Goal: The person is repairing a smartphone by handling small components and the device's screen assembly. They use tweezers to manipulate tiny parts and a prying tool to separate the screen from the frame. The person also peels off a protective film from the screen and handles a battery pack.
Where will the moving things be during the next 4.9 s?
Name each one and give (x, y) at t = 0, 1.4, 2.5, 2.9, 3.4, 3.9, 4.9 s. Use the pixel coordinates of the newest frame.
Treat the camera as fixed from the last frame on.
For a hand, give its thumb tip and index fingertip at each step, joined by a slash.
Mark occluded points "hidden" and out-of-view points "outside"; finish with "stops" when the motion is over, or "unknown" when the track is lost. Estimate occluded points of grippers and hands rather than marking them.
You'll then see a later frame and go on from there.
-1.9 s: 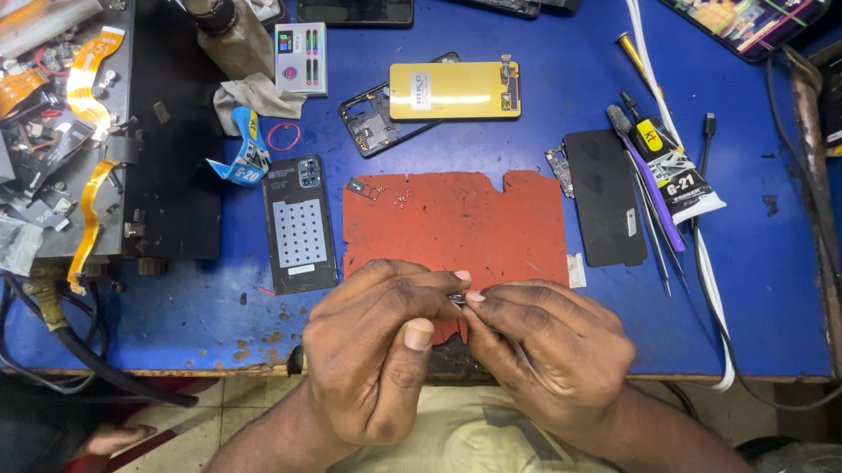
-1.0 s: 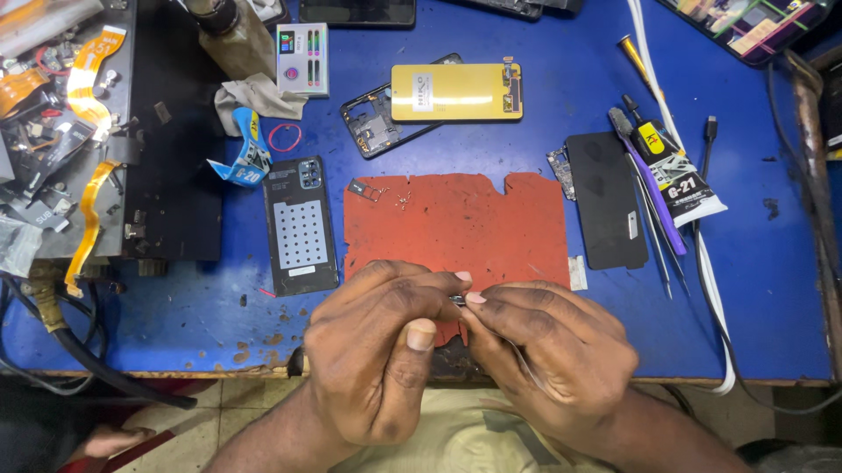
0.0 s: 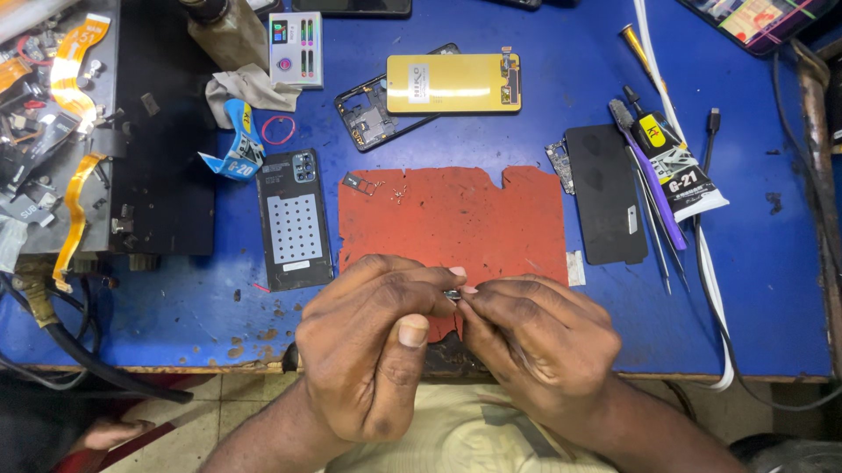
black smartphone screen assembly: (450, 296) (430, 284) (449, 281) (447, 264) (445, 249) (459, 285) (433, 295)
clear plastic screen film: (513, 349) hidden hidden hidden hidden (558, 313) (529, 335)
left hand: (415, 309)/(438, 303) (395, 280)/(415, 275) (432, 287)/(444, 285) (459, 258)/(463, 252) (412, 180)/(423, 172) (373, 195)/(390, 171) (345, 209)/(454, 179)
right hand: (463, 306)/(478, 296) (460, 290)/(470, 288) (475, 285)/(486, 279) (591, 238)/(605, 228) (470, 264)/(473, 256) (514, 263)/(509, 268) (482, 297)/(484, 289)

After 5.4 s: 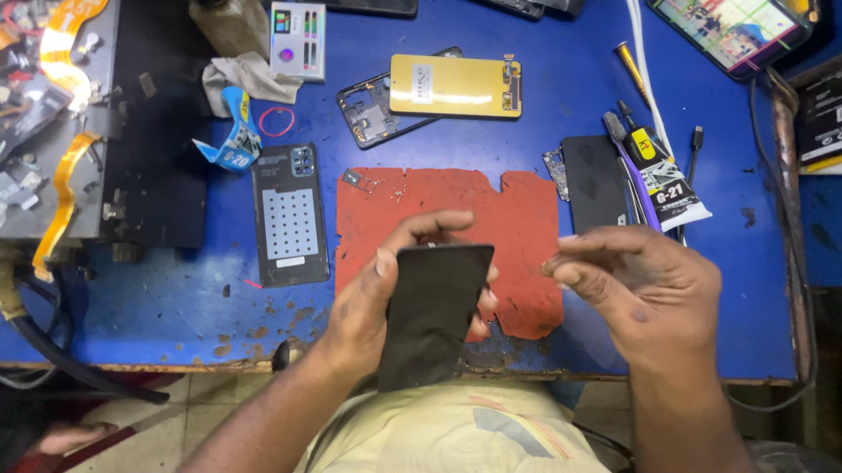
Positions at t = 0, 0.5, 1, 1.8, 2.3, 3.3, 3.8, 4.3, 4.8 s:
black smartphone screen assembly: (432, 313) (446, 333) (449, 332) (457, 330) (476, 326) (412, 284) (390, 253) (394, 264) (437, 281)
clear plastic screen film: (592, 315) (582, 308) (586, 316) (589, 312) (561, 320) (573, 312) (552, 308) (564, 310) (568, 269)
left hand: (373, 256)/(461, 217) (403, 296)/(480, 275) (410, 301)/(483, 280) (433, 282)/(496, 267) (467, 291)/(509, 281) (334, 201)/(430, 189) (292, 182)/(386, 140) (302, 199)/(393, 164) (379, 275)/(457, 230)
right hand: (565, 270)/(574, 241) (522, 292)/(533, 276) (522, 292)/(533, 280) (527, 290)/(543, 280) (500, 296)/(516, 284) (591, 252)/(619, 269) (568, 304)/(585, 278) (560, 263)/(576, 242) (534, 252)/(544, 248)

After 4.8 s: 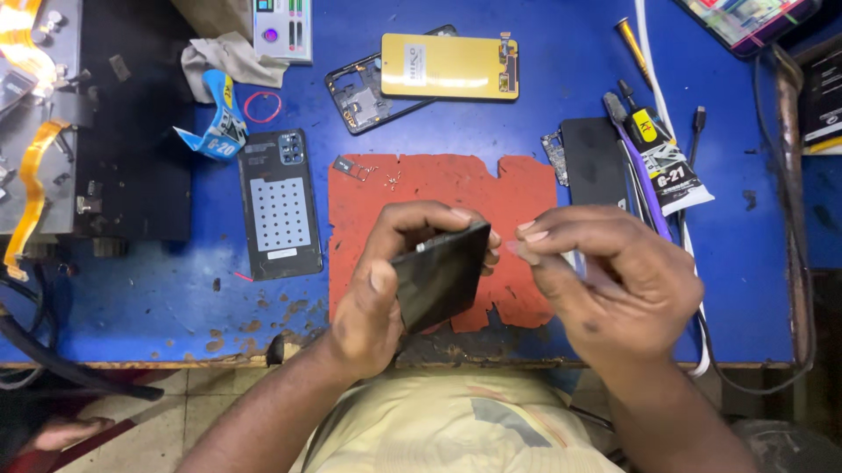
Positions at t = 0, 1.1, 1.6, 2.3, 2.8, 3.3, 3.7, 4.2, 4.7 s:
black smartphone screen assembly: (437, 276) (451, 279) (453, 279) (460, 283) (459, 288) (460, 293) (427, 241) (444, 250) (449, 247)
clear plastic screen film: (572, 263) (566, 278) (566, 267) (581, 282) (588, 266) (591, 267) (622, 222) (649, 182) (649, 182)
small metal prying blade: (554, 270) (554, 270) (554, 270) (554, 270) (554, 270) (554, 270) (554, 270) (570, 269) (588, 266)
left hand: (376, 270)/(457, 222) (406, 312)/(458, 256) (408, 315)/(460, 253) (414, 321)/(470, 255) (419, 328)/(468, 265) (423, 327)/(475, 262) (376, 271)/(444, 215) (405, 243)/(461, 199) (412, 188)/(479, 177)
right hand: (537, 245)/(548, 241) (494, 273)/(509, 261) (493, 272)/(512, 269) (502, 276)/(508, 273) (499, 289)/(499, 278) (483, 293)/(495, 287) (598, 194)/(587, 183) (569, 297)/(572, 246) (596, 274)/(592, 252)

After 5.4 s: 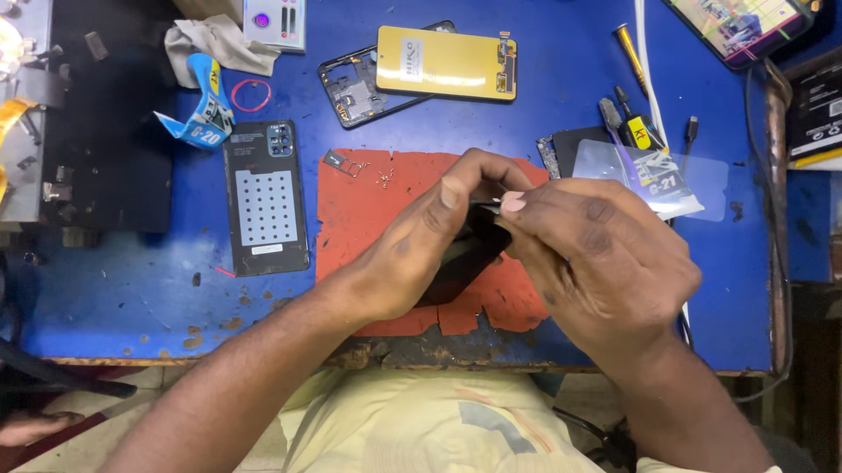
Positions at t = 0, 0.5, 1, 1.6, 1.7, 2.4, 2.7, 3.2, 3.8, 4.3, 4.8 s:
black smartphone screen assembly: (470, 250) (466, 252) (472, 260) (484, 261) (485, 263) (485, 276) (481, 284) (480, 288) (481, 287) (478, 284) (477, 280)
small metal prying blade: (489, 204) (490, 206) (490, 218) (493, 250) (496, 254) (503, 260) (497, 268) (492, 270) (487, 267) (490, 263) (493, 252)
left hand: (445, 186)/(528, 190) (449, 192)/(527, 193) (461, 214)/(529, 199) (448, 262)/(538, 220) (445, 266)/(541, 218) (460, 288)/(449, 273) (461, 298)/(455, 275) (460, 300)/(453, 278) (458, 297)/(455, 267) stops
right hand: (503, 208)/(520, 202) (502, 209)/(512, 207) (493, 218)/(506, 222) (501, 255)/(515, 238) (504, 258)/(518, 241) (518, 264)/(533, 245) (515, 276)/(523, 254) (510, 278)/(523, 258) (508, 274)/(518, 257) (512, 268)/(519, 247) (523, 267)/(524, 245)

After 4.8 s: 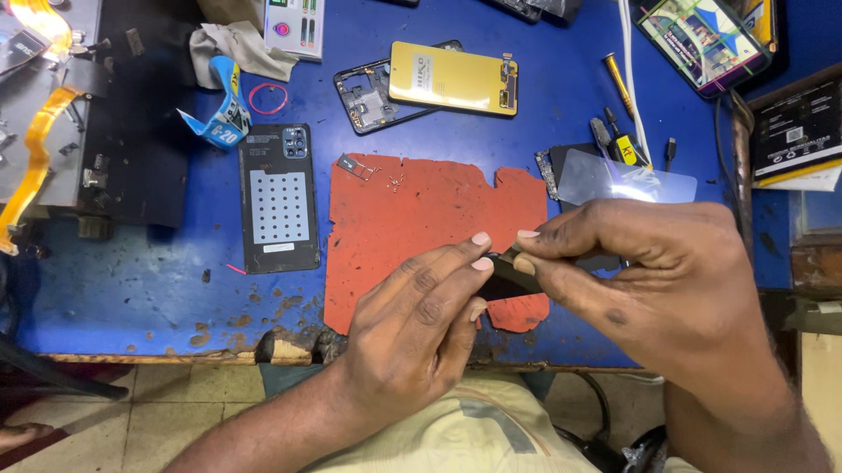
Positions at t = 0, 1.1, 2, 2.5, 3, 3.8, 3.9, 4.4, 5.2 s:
black smartphone screen assembly: (503, 277) (507, 278) (502, 279) (491, 278) (491, 281) (501, 273) (500, 270) (506, 270) (536, 275)
small metal prying blade: (510, 252) (509, 251) (507, 250) (506, 249) (505, 251) (612, 218) (608, 220) (540, 250) (517, 266)
left hand: (479, 295)/(481, 259) (477, 289)/(489, 252) (468, 272)/(483, 253) (465, 272)/(478, 261) (537, 310)/(483, 259) (535, 283)/(487, 242) (532, 275)/(488, 239) (532, 266)/(502, 250) (540, 268)/(531, 270)
right hand: (541, 265)/(542, 245) (534, 261)/(534, 244) (533, 259)/(536, 241) (535, 257)/(538, 237) (530, 254)/(540, 240) (613, 225)/(631, 211) (608, 230)/(626, 211) (551, 257)/(555, 243) (523, 272)/(524, 255)

